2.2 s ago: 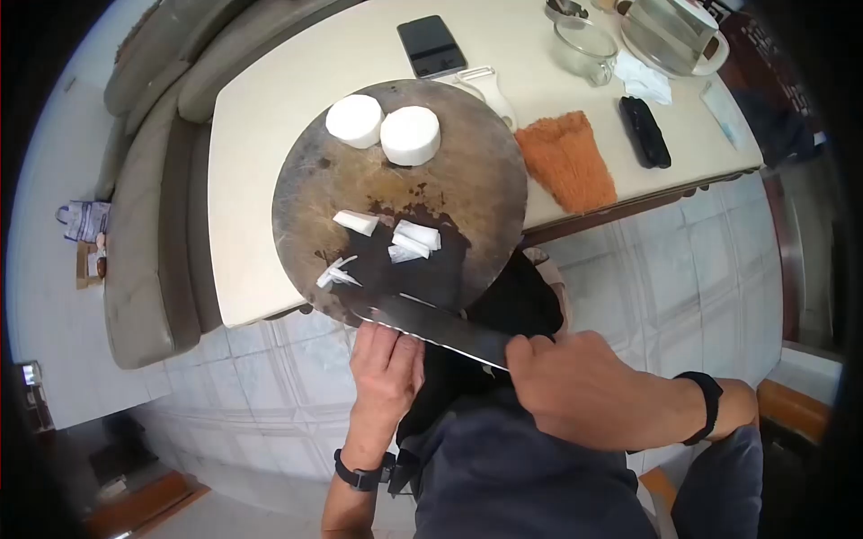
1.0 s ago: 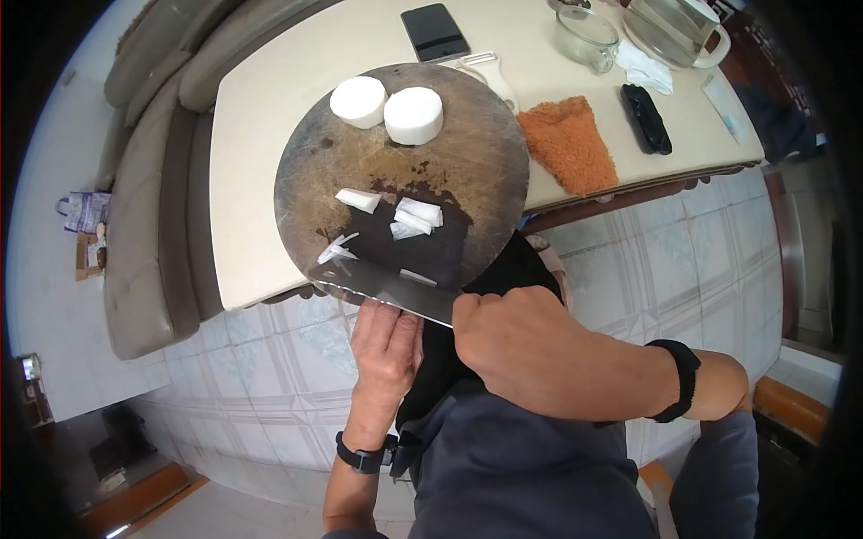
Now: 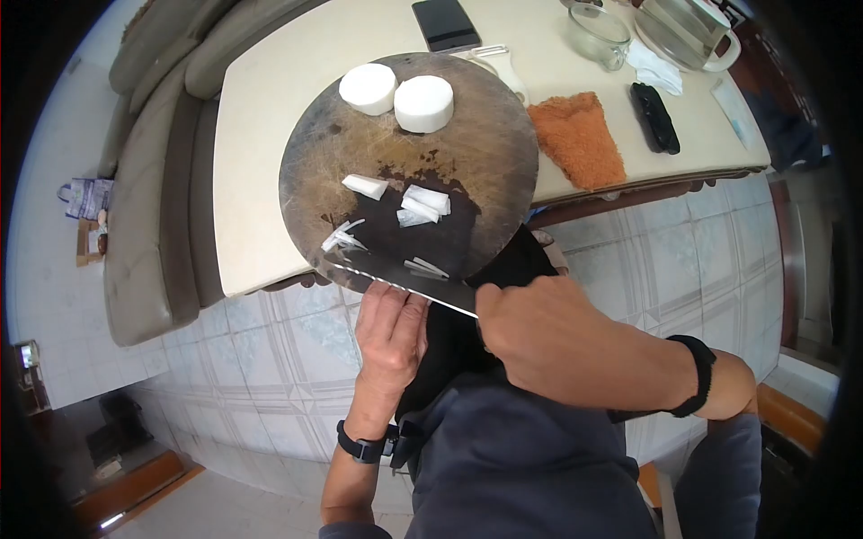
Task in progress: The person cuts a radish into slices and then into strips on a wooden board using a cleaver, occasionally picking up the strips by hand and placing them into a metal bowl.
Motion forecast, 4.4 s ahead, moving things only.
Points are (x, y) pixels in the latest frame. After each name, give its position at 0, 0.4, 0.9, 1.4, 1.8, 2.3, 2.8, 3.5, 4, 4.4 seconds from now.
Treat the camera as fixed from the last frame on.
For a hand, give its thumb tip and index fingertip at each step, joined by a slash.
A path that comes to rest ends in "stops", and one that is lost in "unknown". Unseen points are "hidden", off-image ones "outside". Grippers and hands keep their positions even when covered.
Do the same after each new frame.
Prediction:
steel cleaver: (411, 284) (444, 283) (450, 286) (408, 287) (481, 262) (519, 262) (532, 262) (536, 264) (510, 263) (480, 279)
left hand: (424, 300)/(421, 287) (428, 294)/(424, 282) (427, 295)/(423, 281) (423, 301)/(420, 290) (427, 298)/(420, 264) (421, 303)/(425, 293) (335, 245)/(325, 230) (419, 224)/(423, 204) (408, 281)/(417, 269) (416, 304)/(420, 284)
right hand: (512, 339)/(513, 326) (535, 332)/(543, 329) (537, 332)/(554, 330) (507, 349)/(507, 336) (548, 327)/(564, 323) (574, 325)/(586, 328) (581, 324)/(591, 332) (585, 326)/(594, 333) (566, 327)/(581, 328) (549, 331)/(564, 328)

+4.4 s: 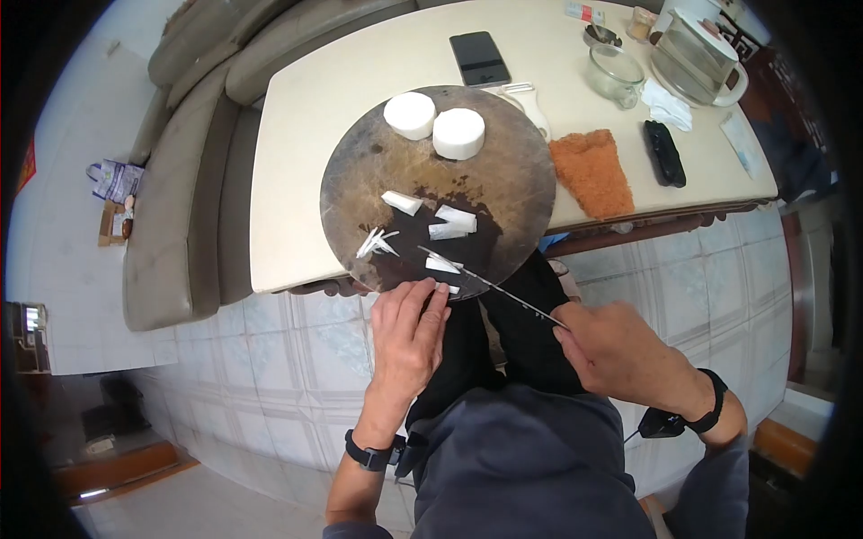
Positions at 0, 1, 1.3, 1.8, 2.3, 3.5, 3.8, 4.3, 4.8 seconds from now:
steel cleaver: (499, 288) (440, 300) (456, 297) (437, 302) (471, 278) (475, 269) (473, 282) (452, 277) (475, 285)
left hand: (440, 310)/(445, 291) (439, 325)/(439, 307) (438, 323)/(440, 300) (435, 322)/(439, 307) (446, 314)/(444, 289) (460, 299)/(448, 275) stops
right hand: (557, 337)/(571, 335) (534, 347)/(528, 332) (540, 340)/(542, 333) (533, 347)/(528, 333) (550, 325)/(548, 317) (559, 308)/(559, 301) (568, 321)/(562, 312) (547, 314)/(543, 308) (570, 322)/(567, 313)

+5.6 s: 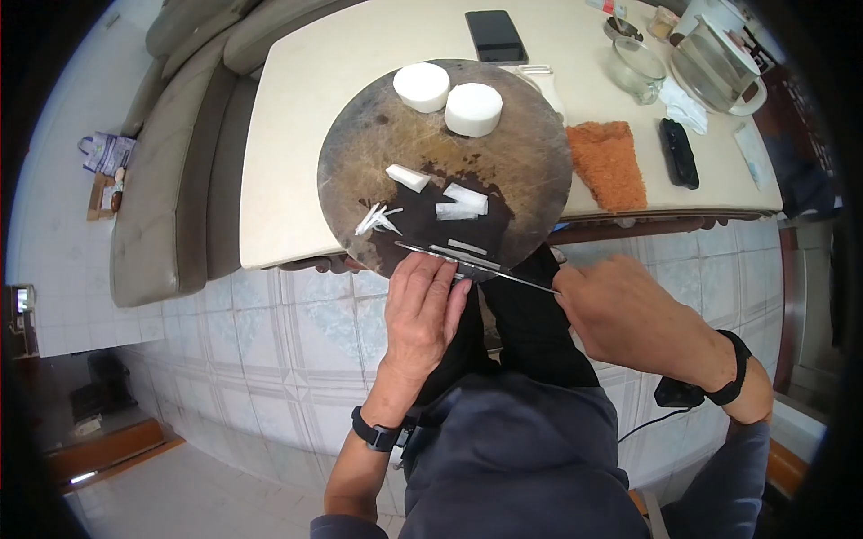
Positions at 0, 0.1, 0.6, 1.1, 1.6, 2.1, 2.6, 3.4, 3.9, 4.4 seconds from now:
steel cleaver: (483, 268) (484, 268) (443, 259) (505, 257) (482, 278) (547, 273) (498, 309) (468, 266) (416, 259) (404, 275)
bunch of thin radish strips: (378, 220) (378, 220) (378, 220) (378, 220) (378, 220) (378, 220) (378, 220) (378, 220) (367, 219) (362, 238)
left hand: (460, 286)/(450, 264) (461, 286)/(451, 264) (461, 285)/(451, 265) (450, 282)/(432, 261) (402, 272)/(430, 246) (395, 308)/(411, 286) (398, 300)/(413, 289) (325, 210)/(330, 194) (319, 218)/(320, 199) (315, 241)/(315, 220)
right hand: (584, 309)/(583, 303) (586, 309)/(585, 303) (541, 294)/(539, 286) (577, 308)/(586, 306) (534, 336)/(547, 359) (591, 325)/(600, 352) (550, 356)/(571, 378) (500, 312)/(495, 329) (446, 303)/(447, 325) (437, 317)/(444, 336)

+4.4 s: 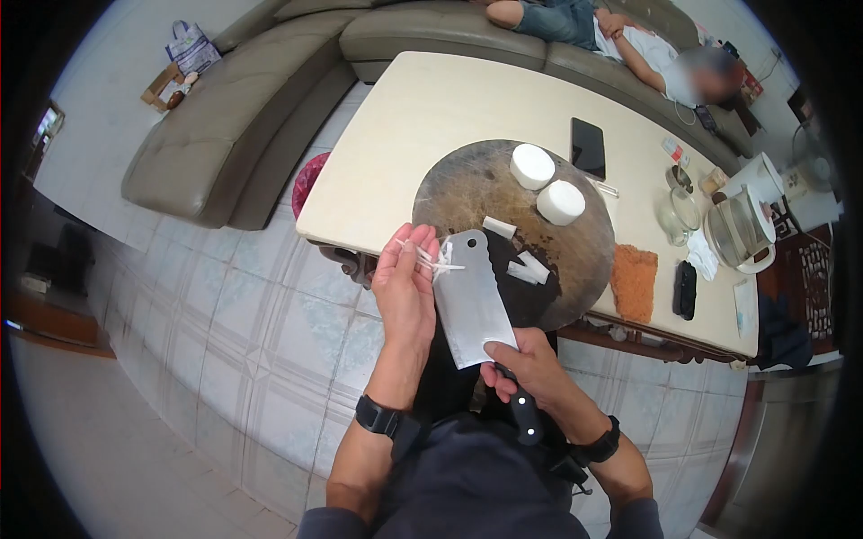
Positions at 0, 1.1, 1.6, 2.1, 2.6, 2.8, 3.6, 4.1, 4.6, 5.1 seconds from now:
steel cleaver: (473, 303) (531, 389) (516, 384) (524, 395) (528, 402) (528, 403) (550, 397) (575, 377) (580, 348) (585, 322)
bunch of thin radish strips: (437, 260) (483, 355) (471, 362) hidden hidden hidden hidden hidden hidden hidden
thin radish slice: hidden hidden hidden hidden hidden hidden (525, 274) (532, 275) (526, 301) (535, 308)
left hand: (406, 242)/(407, 225) (489, 360)/(475, 330) (474, 356)/(470, 337) (459, 345)/(457, 340) (467, 354)/(464, 346) (462, 346)/(464, 344) (444, 317)/(446, 305) (526, 290)/(533, 269) (513, 316)/(521, 307) (530, 321)/(539, 298)
right hand: (488, 346)/(484, 363) (551, 433)/(558, 448) (541, 431)/(550, 437) (541, 441)/(548, 446) (545, 449)/(551, 453) (547, 449)/(552, 453) (564, 446)/(570, 455) (595, 435)/(594, 446) (603, 400)/(605, 405) (612, 375)/(619, 380)

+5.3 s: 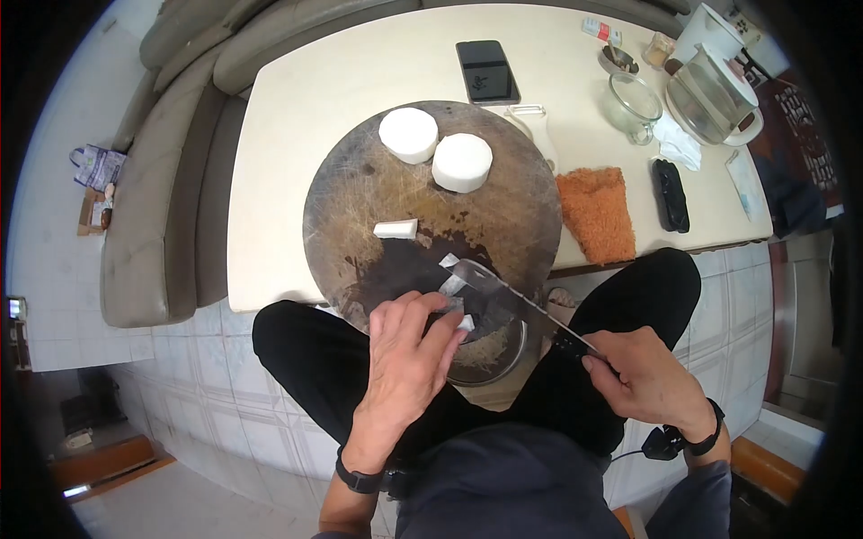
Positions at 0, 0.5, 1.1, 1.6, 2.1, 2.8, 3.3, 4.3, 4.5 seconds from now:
steel cleaver: (529, 313) (544, 280) (550, 242) stops
thin radish slice: (462, 323) (438, 322) (430, 330) (441, 336) stops
thin radish slice: hidden hidden (431, 313) (438, 312) (450, 318) (465, 318) stops
left hand: (459, 337)/(459, 315) (430, 333)/(432, 319) (429, 343)/(434, 334) (432, 341)/(429, 326) (431, 322)/(433, 311) (435, 288)/(443, 271) (438, 294)/(445, 284) (453, 308)/(456, 296) (447, 304)/(452, 294)
right hand: (587, 365)/(595, 363) (590, 340)/(598, 346) (585, 299)/(589, 315) (584, 303)/(589, 321) stops

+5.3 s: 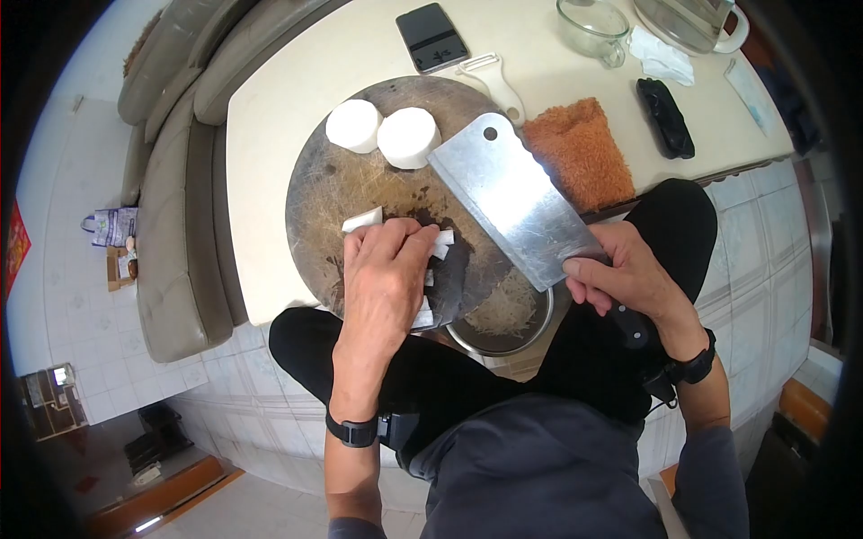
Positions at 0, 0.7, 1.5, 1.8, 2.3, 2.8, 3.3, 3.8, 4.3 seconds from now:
steel cleaver: (516, 206) (518, 207) (520, 207) (520, 206) (495, 257) (478, 282) (447, 271) (442, 265) (465, 279)
thin radish slice: (441, 239) (394, 246) (400, 245) hidden hidden hidden hidden hidden hidden
left hand: (424, 254)/(432, 231) (379, 260)/(382, 244) (384, 263)/(386, 249) (422, 269)/(420, 249) (430, 265)/(429, 247) (429, 269)/(423, 253) stops
right hand: (572, 267)/(577, 283) (573, 269)/(577, 284) (573, 269)/(577, 283) (573, 268)/(578, 283) (575, 323)/(571, 302) (558, 362)/(549, 331) (537, 352)/(527, 326) (526, 339)/(525, 320) (544, 360)/(543, 341)

